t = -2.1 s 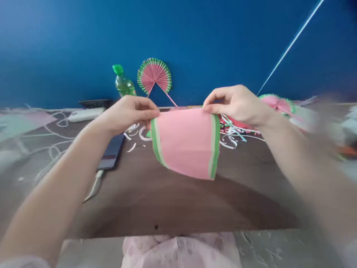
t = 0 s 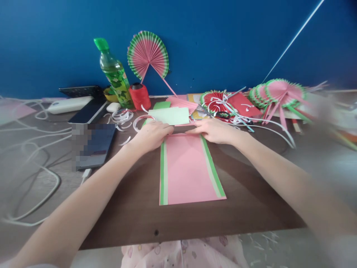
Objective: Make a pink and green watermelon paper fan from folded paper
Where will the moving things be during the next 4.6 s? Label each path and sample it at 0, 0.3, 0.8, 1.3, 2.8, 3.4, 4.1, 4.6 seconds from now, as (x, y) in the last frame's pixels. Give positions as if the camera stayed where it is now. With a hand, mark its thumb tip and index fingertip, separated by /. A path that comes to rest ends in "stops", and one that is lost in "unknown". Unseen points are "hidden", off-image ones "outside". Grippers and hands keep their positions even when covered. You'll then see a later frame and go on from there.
pink paper sheet with green borders: (188, 166) (188, 166) (188, 168) (189, 168) (191, 171) (190, 160) (178, 113) (179, 124)
left hand: (161, 134)/(168, 136) (163, 135)/(167, 138) (165, 141)/(172, 138) (171, 143)/(178, 137) (171, 141)/(172, 139) (169, 130)/(172, 131) (167, 127)/(167, 131) (173, 143)/(171, 142)
right hand: (203, 131)/(186, 134) (204, 132)/(186, 135) (203, 134)/(187, 136) (197, 141)/(187, 133) (189, 137)/(191, 137) (194, 127)/(191, 129) (194, 129)/(194, 131) (193, 139)/(195, 139)

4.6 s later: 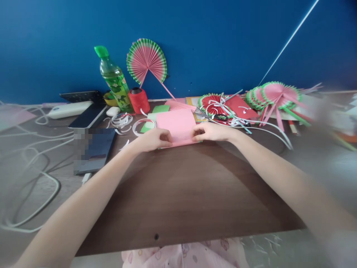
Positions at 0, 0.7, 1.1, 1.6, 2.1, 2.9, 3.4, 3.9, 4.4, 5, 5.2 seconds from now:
left hand: (172, 146)/(170, 145) (169, 147)/(170, 147) (170, 148)/(170, 146) (167, 146)/(171, 145) (166, 146)/(176, 147) (159, 146)/(176, 149) (164, 144)/(173, 148) (166, 148)/(173, 149) stops
right hand: (192, 142)/(194, 142) (191, 144)/(194, 142) (192, 145)/(193, 143) (192, 145)/(192, 143) (193, 145)/(183, 145) (196, 144)/(184, 149) (196, 144)/(186, 148) (196, 143)/(184, 148) (197, 144)/(185, 148) (200, 142)/(189, 147) (200, 143)/(189, 147)

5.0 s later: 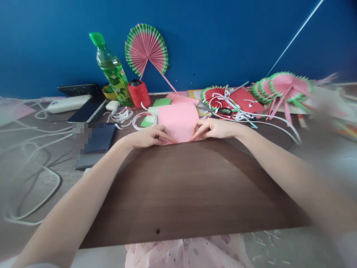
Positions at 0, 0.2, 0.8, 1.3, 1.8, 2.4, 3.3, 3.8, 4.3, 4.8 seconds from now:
pink paper sheet with green borders: (179, 122) (179, 122) (179, 122) (179, 122) (179, 122) (179, 114) (185, 140) (178, 143) (178, 154) (182, 162)
left hand: (165, 143)/(174, 143) (165, 143)/(175, 143) (161, 142)/(174, 143) (159, 142)/(174, 146) (171, 144)/(173, 140) (171, 127)/(170, 126) (163, 105)/(167, 106) (157, 121)/(158, 119) (163, 126)/(164, 126) (164, 133)/(166, 133)
right hand: (203, 137)/(191, 142) (203, 138)/(191, 142) (203, 139)/(194, 142) (204, 139)/(197, 142) (197, 142)/(195, 138) (200, 119)/(193, 120) (202, 98)/(197, 99) (192, 141)/(197, 137) (220, 106)/(215, 104) (194, 132)/(191, 131)

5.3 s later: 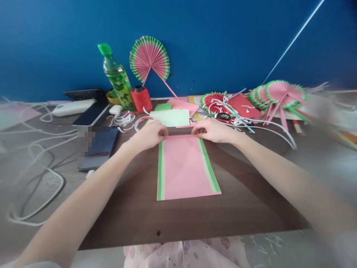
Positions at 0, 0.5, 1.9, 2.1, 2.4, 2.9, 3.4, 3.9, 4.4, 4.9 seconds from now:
left hand: (162, 137)/(165, 138) (162, 138)/(165, 139) (158, 139)/(164, 140) (158, 140)/(165, 140) (162, 138)/(166, 140) (167, 140)/(173, 139) (169, 140)/(174, 140) (169, 142)/(173, 143) (169, 146)/(177, 139) (168, 147)/(171, 144)
right hand: (195, 136)/(194, 138) (197, 137)/(195, 139) (199, 136)/(195, 139) (200, 136)/(196, 139) (201, 136)/(196, 140) (199, 135)/(187, 138) (198, 138)/(184, 140) (197, 137)/(185, 141) (198, 140)/(186, 140) (201, 144)/(198, 148)

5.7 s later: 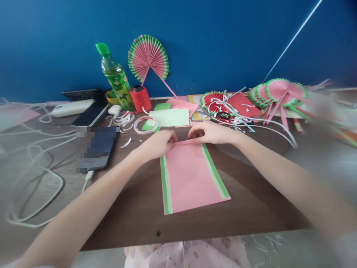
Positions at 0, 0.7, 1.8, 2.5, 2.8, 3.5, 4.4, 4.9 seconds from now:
pink paper sheet with green borders: (190, 174) (186, 138) (180, 132) stops
left hand: (171, 144)/(175, 144) (167, 120)/(167, 120) (170, 150)/(169, 150) (171, 153)/(169, 152) (171, 154)/(169, 152) (172, 154)/(170, 152) (173, 153)/(180, 153) (171, 150)/(179, 153)
right hand: (192, 142)/(190, 140) (196, 114)/(195, 116) (197, 147)/(198, 147) (196, 150)/(198, 148) (196, 150)/(198, 148) (196, 151)/(198, 148) (197, 150)/(185, 151) (196, 150)/(187, 152)

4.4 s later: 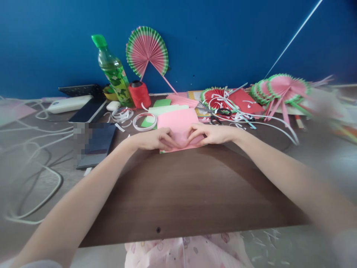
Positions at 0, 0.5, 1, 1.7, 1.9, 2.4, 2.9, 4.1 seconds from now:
left hand: (172, 150)/(180, 150) (171, 146)/(178, 150) (167, 150)/(178, 150) (166, 152)/(177, 149) (166, 151)/(175, 150) (166, 151)/(176, 149) (168, 149)/(176, 148) (168, 116)/(169, 119)
right hand: (197, 147)/(185, 148) (196, 147)/(187, 149) (196, 146)/(186, 149) (196, 147)/(186, 148) (200, 144)/(188, 148) (200, 146)/(191, 147) (201, 145)/(191, 147) (194, 117)/(193, 121)

